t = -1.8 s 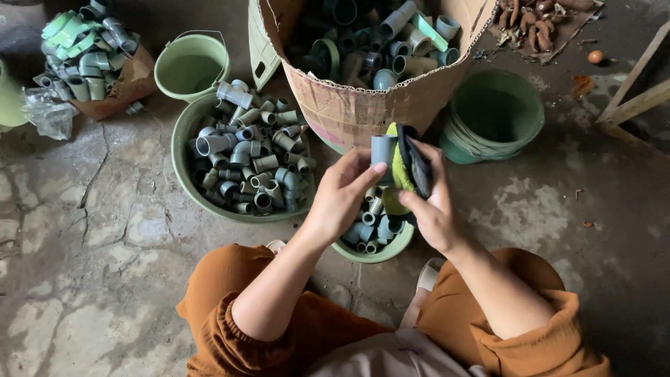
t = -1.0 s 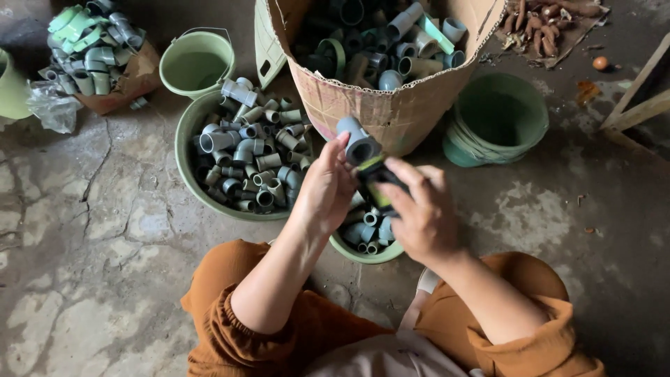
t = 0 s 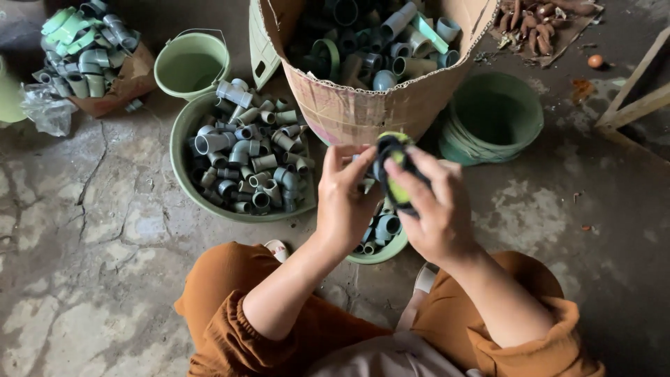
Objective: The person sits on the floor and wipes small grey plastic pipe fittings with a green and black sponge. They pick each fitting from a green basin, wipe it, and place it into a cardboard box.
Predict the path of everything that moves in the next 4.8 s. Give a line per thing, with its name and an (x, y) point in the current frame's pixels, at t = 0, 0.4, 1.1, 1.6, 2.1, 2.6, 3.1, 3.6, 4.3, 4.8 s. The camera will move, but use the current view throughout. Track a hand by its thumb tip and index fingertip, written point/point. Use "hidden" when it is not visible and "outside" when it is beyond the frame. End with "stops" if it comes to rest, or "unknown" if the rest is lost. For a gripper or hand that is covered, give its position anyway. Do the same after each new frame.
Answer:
green and black cleaning cloth: (396, 173) (446, 144) (491, 131) (517, 130) (500, 124) (489, 129) (475, 134) (458, 139) (399, 193) (388, 185)
short blue-grey pipe fitting: (363, 168) (339, 154) outside hidden hidden hidden hidden hidden hidden hidden
large blue-grey elbow fitting: (387, 226) (387, 226) (387, 226) (387, 226) (387, 226) (387, 226) (376, 222) (379, 167) (363, 198) hidden
left hand: (379, 180)/(380, 149) (353, 149)/(350, 152) outside (377, 220)/(368, 211) (387, 232)/(394, 223) (366, 230)/(359, 228) (367, 233)/(366, 230) (364, 179)/(358, 183) (366, 164)/(358, 169) (361, 159)/(350, 168)
right hand: (396, 191)/(390, 165) (445, 160)/(443, 130) (496, 123)/(504, 103) (519, 124)/(523, 108) (500, 124)/(507, 107) (488, 128)/(496, 104) (461, 125)/(485, 102) (449, 136)/(464, 115) (400, 180)/(393, 175) (393, 189)/(388, 176)

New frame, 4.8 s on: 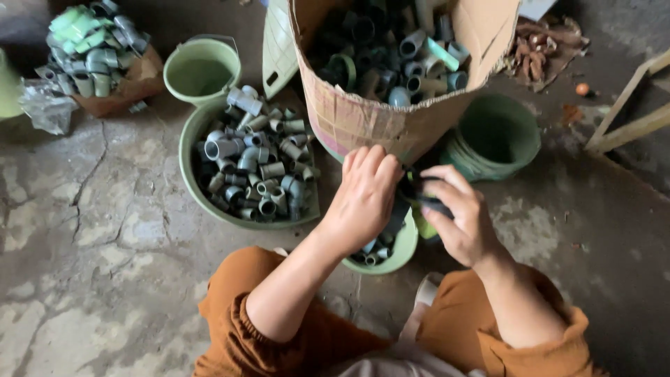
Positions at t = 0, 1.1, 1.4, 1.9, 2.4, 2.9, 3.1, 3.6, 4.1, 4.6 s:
green and black cleaning cloth: (419, 201) (441, 187) (415, 181) (431, 177) (430, 167) (388, 192) (406, 202) (410, 183) (410, 206) (421, 204)
large blue-grey elbow fitting: hidden (389, 181) (401, 184) (407, 159) (404, 155) (418, 147) (389, 151) (377, 192) (383, 186) (404, 210)
left hand: (402, 175)/(388, 183) (374, 178)/(387, 176) (366, 161)/(377, 172) (379, 164)/(380, 173) (381, 175)/(383, 182) (364, 162)/(392, 166) (367, 172)/(381, 176) (368, 198)/(375, 198) (357, 176)/(368, 179) (364, 163)/(377, 196)
right hand: (425, 205)/(419, 193) (441, 202)/(447, 178) (410, 196)/(414, 184) (436, 183)/(446, 174) (413, 183)/(413, 161) (388, 211)/(385, 205) (399, 214)/(398, 204) (408, 196)/(406, 176) (411, 190)/(401, 175) (415, 209)/(404, 202)

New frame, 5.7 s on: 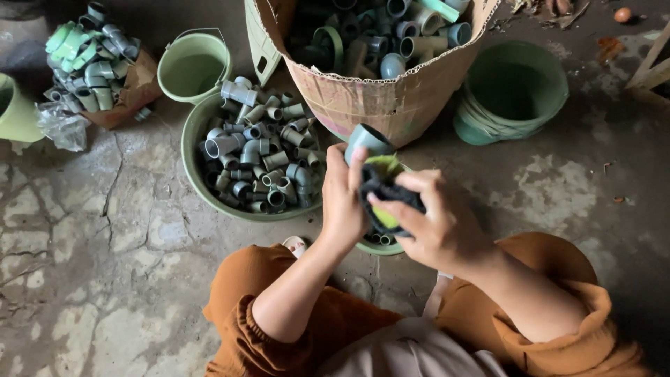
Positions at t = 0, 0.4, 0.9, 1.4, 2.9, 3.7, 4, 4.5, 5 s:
green and black cleaning cloth: (387, 195) (417, 178) (453, 160) (454, 158) (537, 113) (426, 141) (436, 139) (437, 162) (410, 170)
large blue-grey elbow fitting: (366, 147) (353, 156) (391, 177) (396, 184) hidden hidden hidden outside outside
grey-green threaded pipe socket: hidden hidden hidden hidden hidden (406, 140) (427, 157) (334, 154) (373, 182)
left hand: (359, 148)/(353, 148) (321, 127)/(360, 135) (416, 205)/(397, 157) (418, 198)/(405, 166) (369, 203)/(365, 180) (408, 152)/(389, 130) (434, 171)/(406, 136) (337, 129)/(335, 129) (423, 185)/(393, 170)
right hand: (390, 211)/(378, 204) (413, 197)/(407, 182) (447, 178)/(450, 147) (452, 145)/(452, 123) (550, 85)/(552, 76) (442, 123)/(450, 113) (443, 131)/(442, 119) (453, 125)/(428, 130) (421, 163)/(420, 121)

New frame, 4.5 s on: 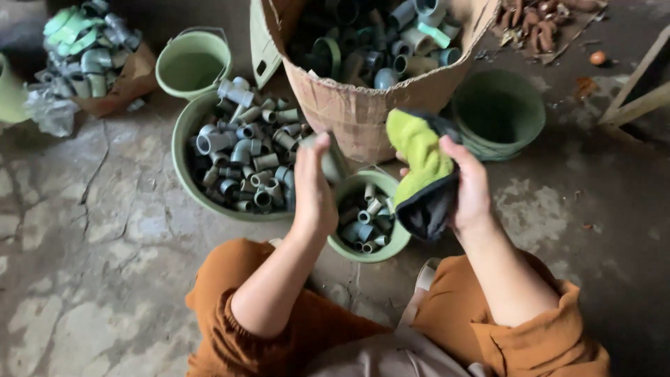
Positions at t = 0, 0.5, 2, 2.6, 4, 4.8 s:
green and black cleaning cloth: (423, 173) (397, 178) (372, 185) (359, 178) (373, 163) (372, 173)
grey-green threaded pipe socket: (327, 157) (362, 187) (312, 160) (313, 159) (364, 181) (345, 160)
left hand: (331, 134)/(330, 134) (408, 193)/(381, 177) (326, 184)/(322, 146) (338, 160)/(335, 158) (385, 189)/(361, 164) (355, 159)/(329, 139)
right hand: (439, 139)/(416, 143) (408, 172)/(409, 134) (391, 203)/(411, 193) (397, 199)/(401, 171) (394, 187)/(391, 144) (381, 202)/(399, 150)

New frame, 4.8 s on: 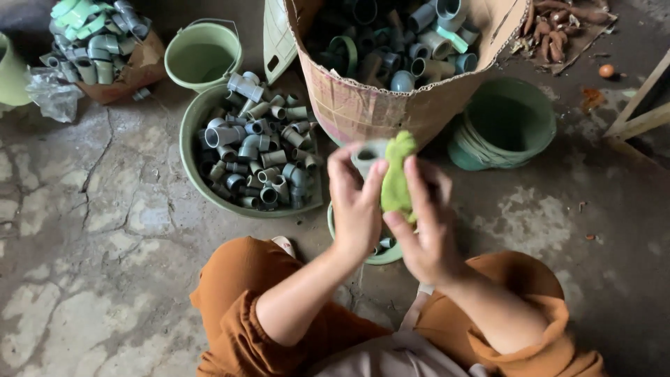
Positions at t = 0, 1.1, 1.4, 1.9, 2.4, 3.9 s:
green and black cleaning cloth: (399, 176) (413, 186) (414, 175) (407, 175) (398, 188) (512, 150)
grey-green threaded pipe socket: (370, 160) (401, 177) (396, 170) (387, 166) (376, 169) hidden
left hand: (380, 160)/(353, 138) (391, 163)/(386, 152) (411, 172)/(387, 156) (403, 174)/(382, 156) (398, 173)/(370, 144) (394, 137)/(387, 137)
right hand: (407, 205)/(429, 153) (427, 164)/(424, 148) (425, 166)/(430, 130) (405, 180)/(421, 135) (393, 193)/(406, 148) (548, 121)/(512, 121)

